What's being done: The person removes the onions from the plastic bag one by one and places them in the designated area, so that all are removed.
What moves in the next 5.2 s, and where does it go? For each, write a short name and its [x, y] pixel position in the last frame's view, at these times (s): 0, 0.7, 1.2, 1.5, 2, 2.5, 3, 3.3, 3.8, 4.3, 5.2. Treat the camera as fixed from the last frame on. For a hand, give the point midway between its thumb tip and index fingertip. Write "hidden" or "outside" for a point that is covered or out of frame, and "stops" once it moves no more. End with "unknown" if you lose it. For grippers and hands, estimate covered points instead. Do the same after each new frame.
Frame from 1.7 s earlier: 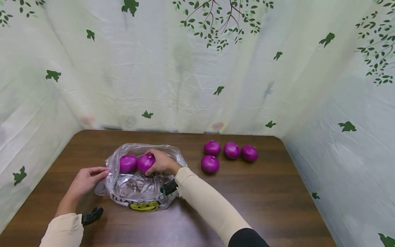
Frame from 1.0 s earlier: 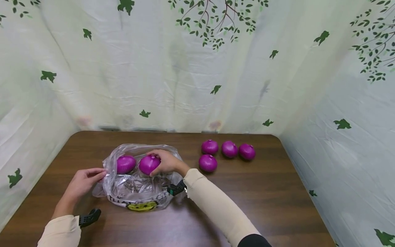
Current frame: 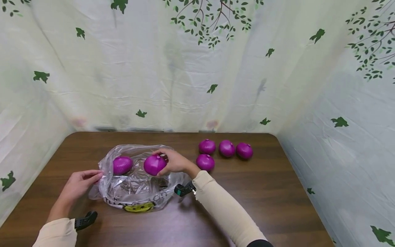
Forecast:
purple onion: [155, 165] [164, 167] [174, 166] [180, 165] [191, 165] [202, 163] [213, 162] [218, 161] [224, 162] stops
right hand: [149, 165] [159, 168] [168, 166] [174, 165] [185, 165] [195, 163] [209, 161] [213, 162] [219, 161] stops

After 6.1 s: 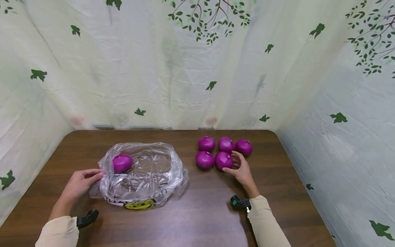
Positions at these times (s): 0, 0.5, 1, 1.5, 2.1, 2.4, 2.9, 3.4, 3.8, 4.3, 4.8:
right hand: [222, 160] [220, 155] [208, 153] [196, 155] [182, 159] [175, 160] [166, 161] [158, 162] [151, 162] [143, 162] [134, 162]

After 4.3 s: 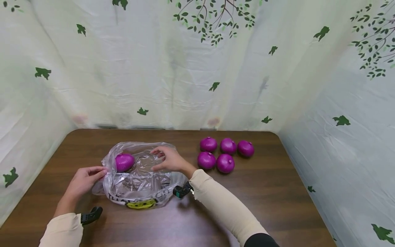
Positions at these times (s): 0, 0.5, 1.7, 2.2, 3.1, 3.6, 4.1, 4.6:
purple onion: [125, 162] [125, 162] [125, 162] [123, 163] [123, 166] [125, 167] [130, 168] [136, 167]
left hand: [102, 171] [100, 171] [96, 172] stops
right hand: [145, 162] [136, 161] [120, 163] [116, 164] [118, 167] [119, 168] [122, 170] [129, 169]

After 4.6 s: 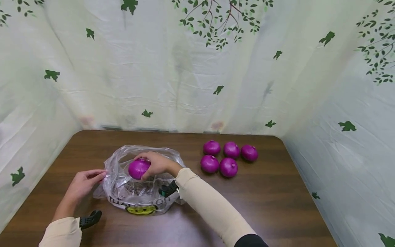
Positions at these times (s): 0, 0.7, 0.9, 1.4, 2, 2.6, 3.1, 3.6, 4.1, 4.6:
purple onion: [139, 169] [154, 169] [158, 169] [167, 169] [177, 166] [187, 168] [198, 166] [207, 165] [218, 164] [229, 163]
right hand: [133, 170] [148, 170] [151, 170] [160, 169] [170, 166] [180, 168] [191, 166] [200, 165] [211, 163] [222, 162]

